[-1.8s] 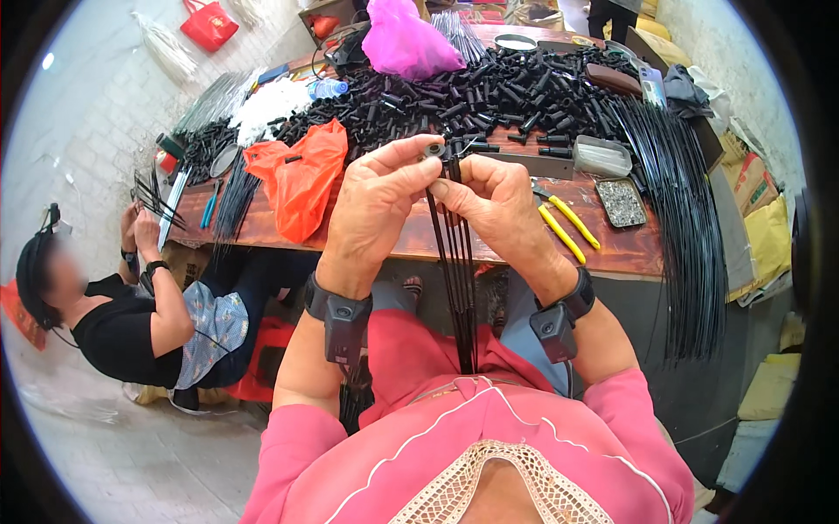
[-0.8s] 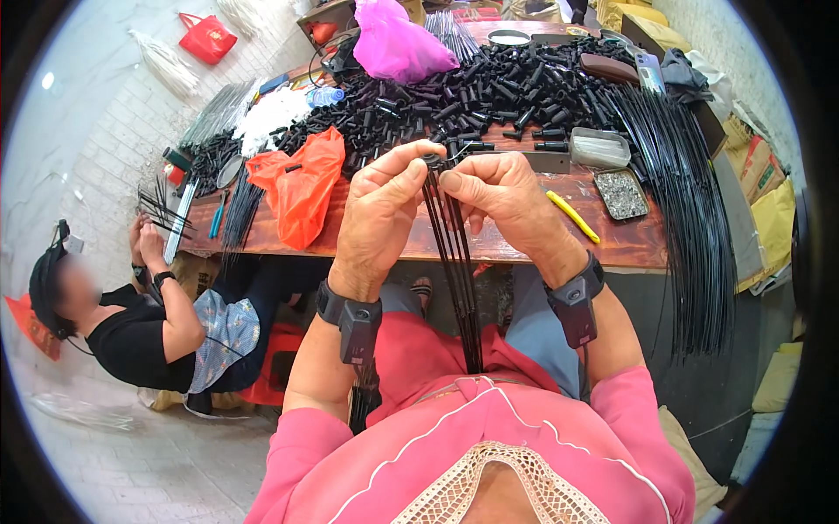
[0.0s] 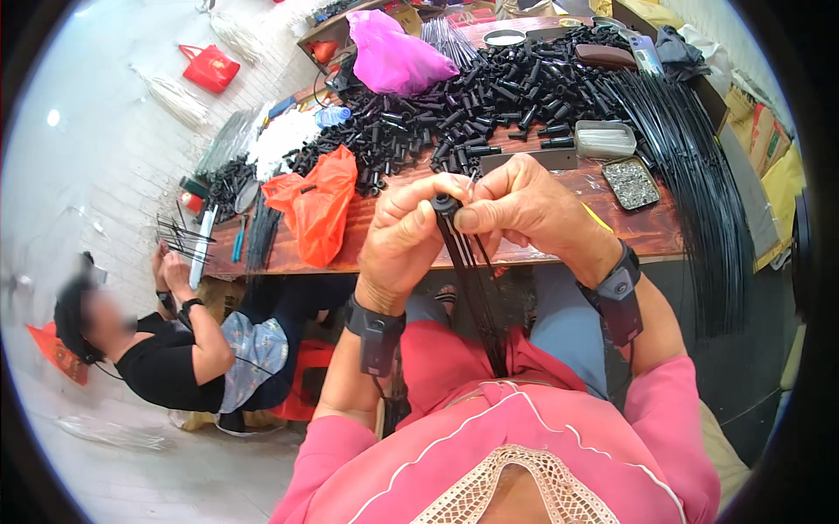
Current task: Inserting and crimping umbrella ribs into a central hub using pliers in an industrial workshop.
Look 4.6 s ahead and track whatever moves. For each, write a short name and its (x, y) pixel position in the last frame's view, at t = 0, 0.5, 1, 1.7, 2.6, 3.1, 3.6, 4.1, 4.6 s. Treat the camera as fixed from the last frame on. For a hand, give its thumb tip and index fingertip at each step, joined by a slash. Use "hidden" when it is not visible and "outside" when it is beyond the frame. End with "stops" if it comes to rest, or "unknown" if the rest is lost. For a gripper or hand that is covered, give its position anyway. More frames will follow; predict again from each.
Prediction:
black umbrella rib bundle with hub: (472, 278) (481, 292) (485, 261) (489, 265) (431, 235) (420, 240) (432, 281) (427, 279) (395, 282)
yellow-handled pliers: (593, 215) (593, 215) (593, 215) (593, 215) (593, 215) (593, 215) (572, 206) (562, 202) (556, 200)
left hand: (420, 211)/(461, 191) (436, 246)/(482, 228) (455, 177)/(455, 150) (471, 189)/(470, 181) (415, 153)/(397, 136) (340, 205)/(416, 204) (394, 236)/(436, 241) (387, 237)/(434, 242) (341, 250)/(392, 248)
right hand: (456, 219)/(476, 234) (472, 258)/(486, 270) (464, 202)/(481, 201) (488, 192)/(486, 210) (432, 281)/(438, 273) (439, 283)/(438, 267) (447, 239)/(429, 207) (457, 230)/(445, 211) (567, 261)/(577, 193)

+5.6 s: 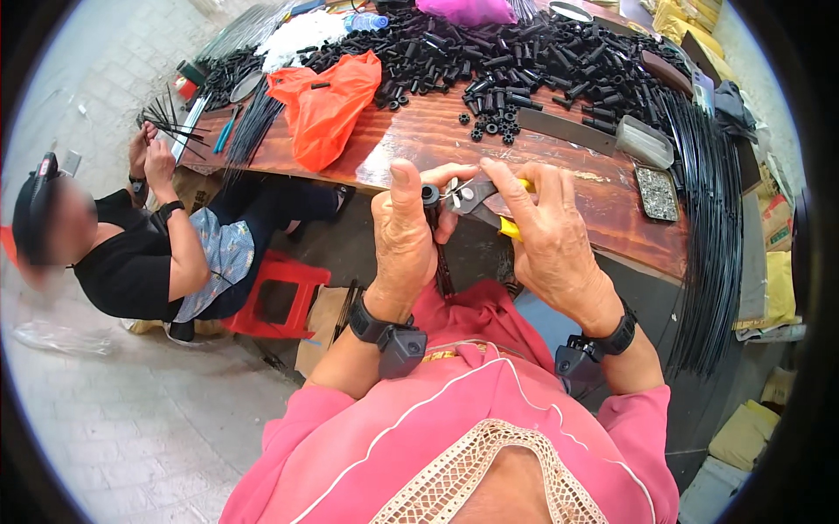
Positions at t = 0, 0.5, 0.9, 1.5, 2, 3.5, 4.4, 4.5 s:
black umbrella rib bundle with hub: (437, 236) (433, 239) (438, 229) (447, 236) (459, 238) (443, 205) (443, 215) (447, 215)
yellow-handled pliers: (503, 204) (510, 207) (519, 253) (522, 272) (537, 278) (516, 187) (520, 195) (524, 196)
left hand: (389, 159)/(468, 176) (411, 183)/(468, 185) (475, 253)/(480, 211) (479, 266)/(485, 227) (496, 270)/(501, 206) (394, 119)/(480, 158) (407, 123)/(478, 166) (414, 124)/(476, 166)
right hand: (523, 228)/(490, 167) (531, 198)/(511, 161) (532, 295)/(513, 259) (532, 332)/(522, 308) (543, 325)/(515, 288) (532, 210)/(528, 149) (537, 201)/(541, 186) (539, 202)/(544, 188)

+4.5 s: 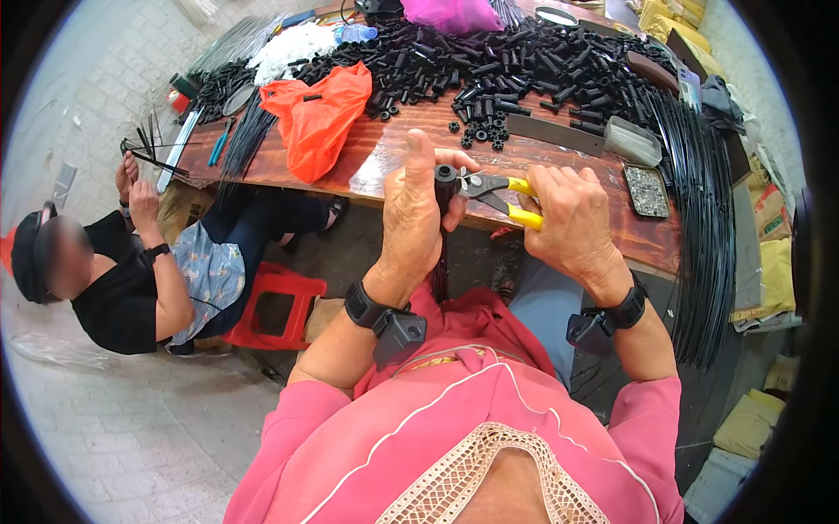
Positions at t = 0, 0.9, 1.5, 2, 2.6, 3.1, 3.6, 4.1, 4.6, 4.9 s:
black umbrella rib bundle with hub: (443, 220) (482, 222) (475, 222) (470, 229) (475, 229) (479, 232) (480, 235) stops
yellow-handled pliers: (518, 199) (659, 176) (658, 169) (647, 175) (666, 173) (676, 175) (616, 168) (663, 140) (681, 165) (675, 162)
left hand: (409, 131)/(470, 171) (445, 171)/(471, 188) (434, 167)/(468, 180) (427, 170)/(467, 185) (434, 176)/(470, 192) (441, 178)/(475, 194) (462, 186)/(481, 193) (437, 190)/(462, 197) (443, 180)/(481, 192) (451, 179)/(485, 191)
right hand: (533, 204)/(537, 190) (653, 199)/(657, 191) (648, 190)/(647, 183) (653, 195)/(652, 188) (655, 192)/(652, 184) (660, 179)/(658, 174) (587, 173)/(590, 161) (644, 139)/(643, 136) (666, 165)/(665, 155) (656, 164)/(657, 154)

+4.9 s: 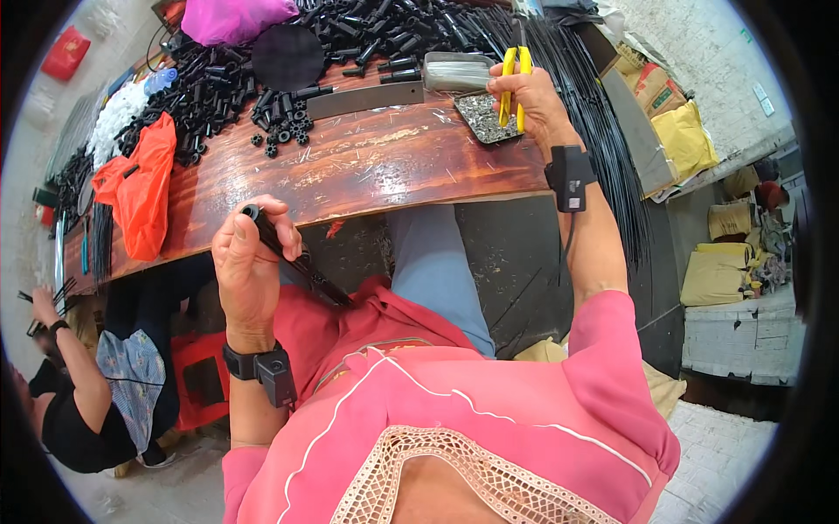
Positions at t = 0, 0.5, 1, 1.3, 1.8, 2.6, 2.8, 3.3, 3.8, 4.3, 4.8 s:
black umbrella rib bundle with hub: (292, 257) (280, 258) (280, 255) (279, 255) (267, 272) (254, 281) (252, 286) (241, 295) (240, 290) (236, 293) (232, 297)
yellow-handled pliers: (515, 73) (483, 99) (497, 88) (509, 89) (304, 135) (241, 182) (249, 182) (289, 193) (293, 223) (282, 222) (276, 236)
left hand: (229, 219)/(277, 207) (209, 227)/(261, 212) (211, 223)/(264, 209) (216, 222)/(266, 209) (193, 226)/(263, 191) (180, 234)/(242, 197) (181, 235)/(249, 199) (169, 237)/(240, 206) (174, 232)/(247, 214) (167, 239)/(236, 214) (164, 245)/(232, 224)
right hand: (492, 84)/(491, 73) (492, 125)/(488, 110) (495, 120)/(492, 109) (487, 114)/(482, 101) (275, 197)/(271, 176) (230, 233)/(220, 214) (234, 239)/(221, 219) (278, 235)/(285, 215) (324, 221)/(305, 202) (317, 216)/(281, 187) (301, 228)/(293, 208)

